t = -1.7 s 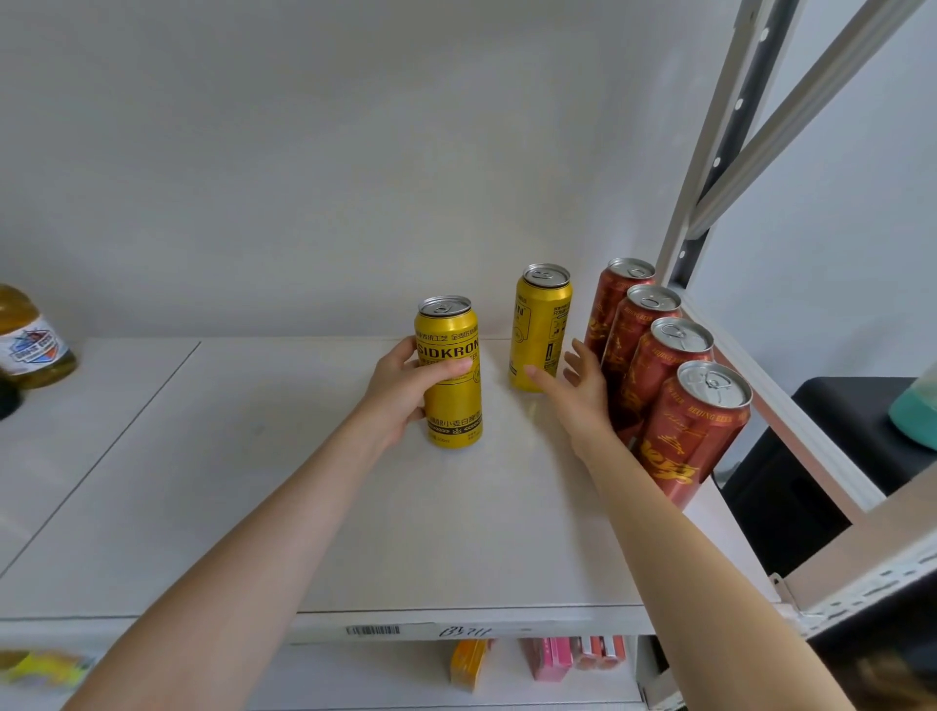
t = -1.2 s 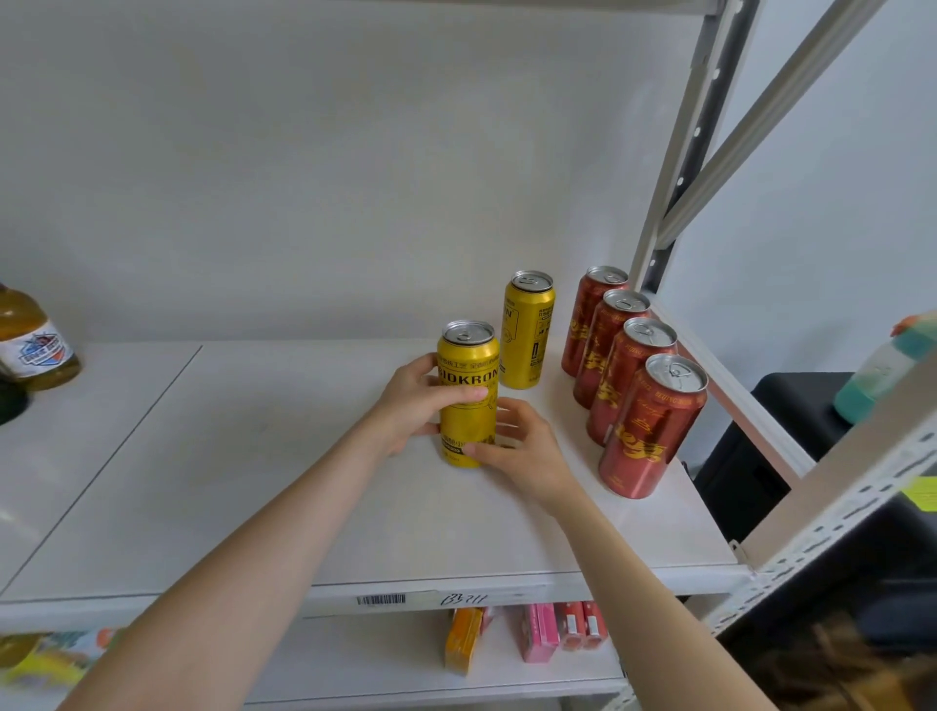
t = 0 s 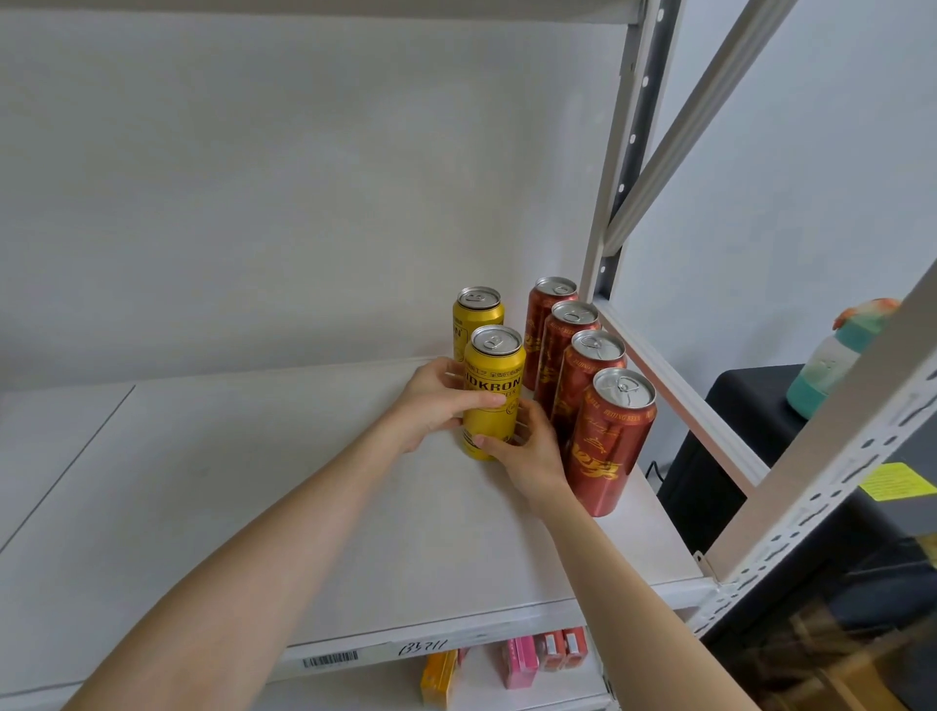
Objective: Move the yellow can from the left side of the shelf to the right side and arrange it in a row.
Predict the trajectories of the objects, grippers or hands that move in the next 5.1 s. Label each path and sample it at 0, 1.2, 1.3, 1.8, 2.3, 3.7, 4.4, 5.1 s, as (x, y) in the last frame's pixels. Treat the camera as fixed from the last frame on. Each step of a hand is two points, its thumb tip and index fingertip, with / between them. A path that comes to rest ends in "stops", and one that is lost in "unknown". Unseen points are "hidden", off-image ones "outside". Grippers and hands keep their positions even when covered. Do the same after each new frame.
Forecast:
left hand: (502, 397)/(478, 372) (472, 382)/(457, 368) (451, 392)/(435, 375) (345, 497)/(342, 442) (189, 697)/(190, 595) outside outside outside
right hand: (473, 436)/(502, 394) (480, 424)/(516, 395) (484, 434)/(518, 401) (461, 517)/(496, 453) (342, 663)/(387, 555) outside outside outside

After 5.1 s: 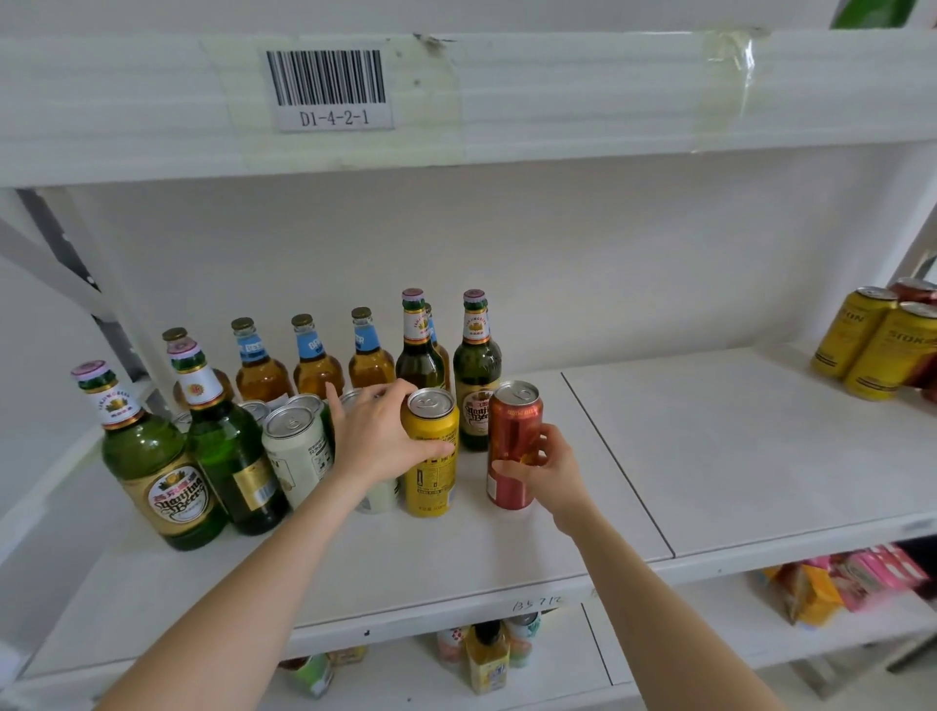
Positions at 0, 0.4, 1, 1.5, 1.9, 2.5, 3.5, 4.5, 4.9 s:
tall yellow can: (430, 453) (439, 458) (516, 513) (682, 526) (785, 474) (916, 415) outside (914, 376) (910, 375)
tall red can: (514, 444) (535, 460) (628, 508) (806, 529) (919, 486) outside outside outside outside
left hand: (456, 438)/(422, 395) (462, 451)/(432, 392) (545, 487)/(510, 426) (735, 489)/(685, 438) (856, 440)/(802, 392) outside/(931, 348) outside outside/(931, 326) outside/(923, 328)
right hand: (494, 467)/(520, 433) (515, 480)/(542, 445) (612, 520)/(629, 490) (795, 546)/(793, 505) (907, 498)/(910, 469) outside outside outside outside

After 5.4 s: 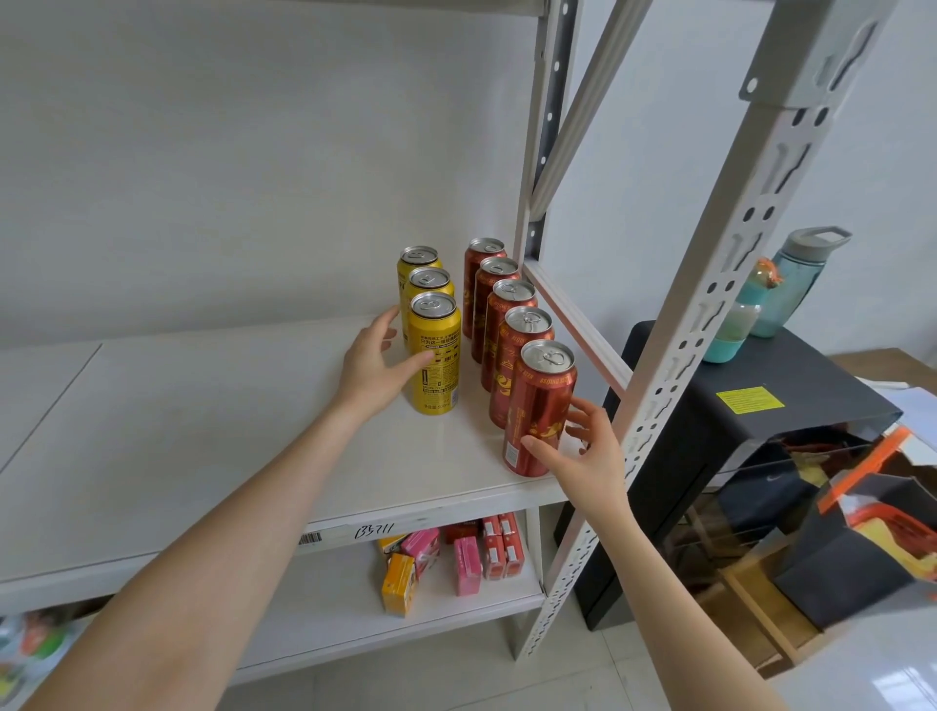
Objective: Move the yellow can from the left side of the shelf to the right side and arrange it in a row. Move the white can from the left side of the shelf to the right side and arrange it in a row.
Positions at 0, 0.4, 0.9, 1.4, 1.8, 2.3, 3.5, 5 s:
left hand: (431, 352)/(396, 308) (359, 419)/(336, 371) (167, 568)/(152, 493) outside outside outside outside outside
right hand: (524, 434)/(566, 397) (507, 465)/(574, 415) (347, 540)/(392, 446) outside/(6, 498) outside outside outside outside

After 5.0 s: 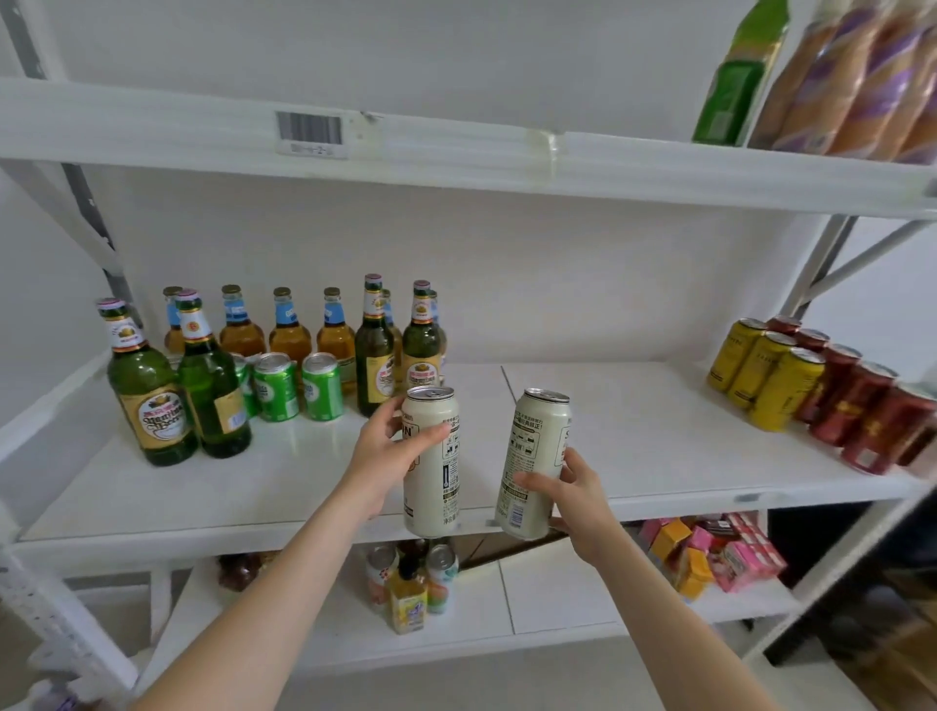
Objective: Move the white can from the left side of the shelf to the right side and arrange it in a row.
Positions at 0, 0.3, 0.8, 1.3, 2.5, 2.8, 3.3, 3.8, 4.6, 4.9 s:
tall white can: (430, 460) (544, 459) (682, 418) (744, 406) (686, 372) (684, 373) (683, 371) (714, 385) (735, 383) (725, 376)
tall white can: (533, 463) (637, 474) (747, 437) (795, 408) (702, 358) (698, 357) (697, 346) stops
left hand: (447, 423)/(421, 391) (561, 425)/(529, 392) (702, 395)/(675, 366) (758, 389)/(727, 364) (694, 367)/(673, 342) (693, 368)/(669, 343) (695, 364)/(665, 356) (738, 380)/(715, 367) (749, 379)/(725, 366) (738, 372)/(712, 363)
right hand: (515, 480)/(531, 454) (619, 490)/(630, 464) (727, 448)/(736, 430) (777, 423)/(779, 405) (688, 370)/(696, 352) (684, 371)/(692, 353) (701, 394)/(713, 379) (704, 416)/(705, 394) (723, 409)/(729, 392) (714, 401)/(722, 383)

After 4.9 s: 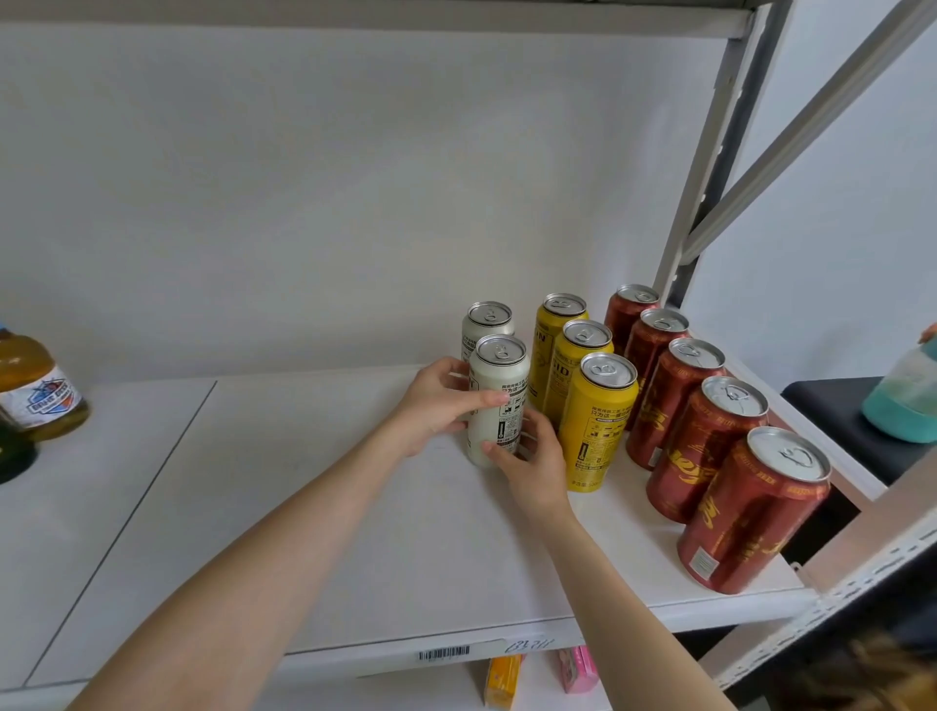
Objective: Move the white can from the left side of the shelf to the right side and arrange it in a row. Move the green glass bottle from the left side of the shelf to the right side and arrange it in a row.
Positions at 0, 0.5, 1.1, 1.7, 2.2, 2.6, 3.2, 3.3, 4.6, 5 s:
left hand: (505, 396)/(481, 377) (504, 391)/(483, 373) (405, 435)/(392, 400) (183, 637)/(171, 543) outside outside outside outside outside outside
right hand: (483, 441)/(511, 407) (483, 436)/(512, 400) (491, 474)/(527, 429) (324, 607)/(358, 503) outside/(5, 573) outside outside outside outside outside

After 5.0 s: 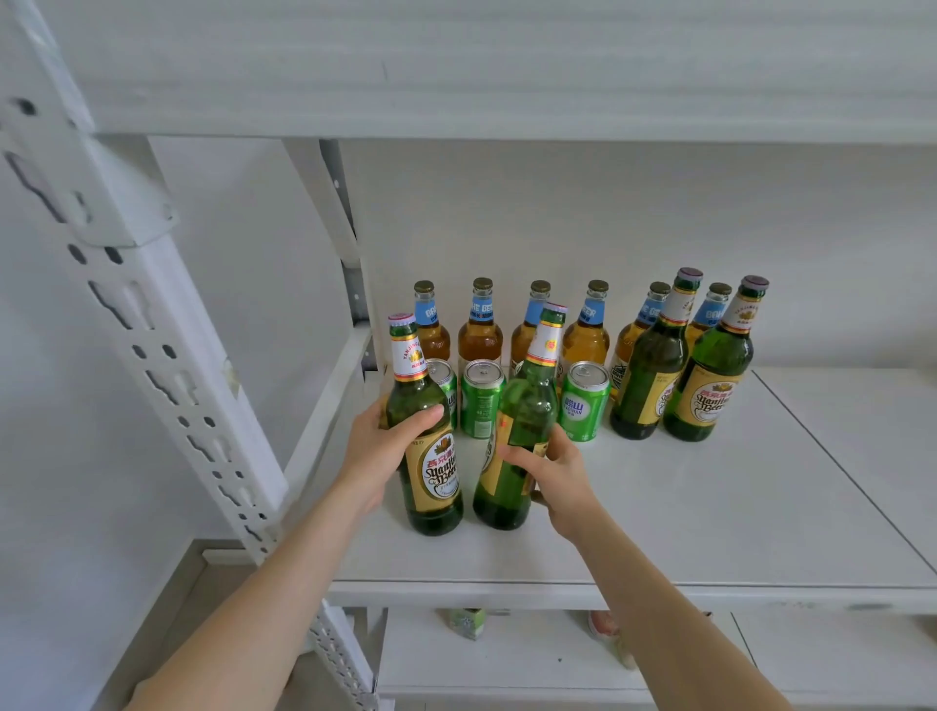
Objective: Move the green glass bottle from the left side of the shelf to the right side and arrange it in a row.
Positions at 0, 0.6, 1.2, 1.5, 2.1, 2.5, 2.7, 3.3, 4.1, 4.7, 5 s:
green glass beer bottle: (423, 446) (437, 562) (639, 648) (846, 687) outside outside outside outside outside outside outside
green glass beer bottle: (520, 437) (591, 564) (875, 688) outside outside outside outside outside outside outside outside
left hand: (442, 406)/(424, 395) (456, 506)/(443, 500) (717, 599)/(656, 568) outside/(881, 607) outside outside outside outside outside outside outside
right hand: (495, 448)/(516, 419) (564, 567)/(581, 529) (811, 673)/(815, 617) outside outside outside outside outside outside outside outside

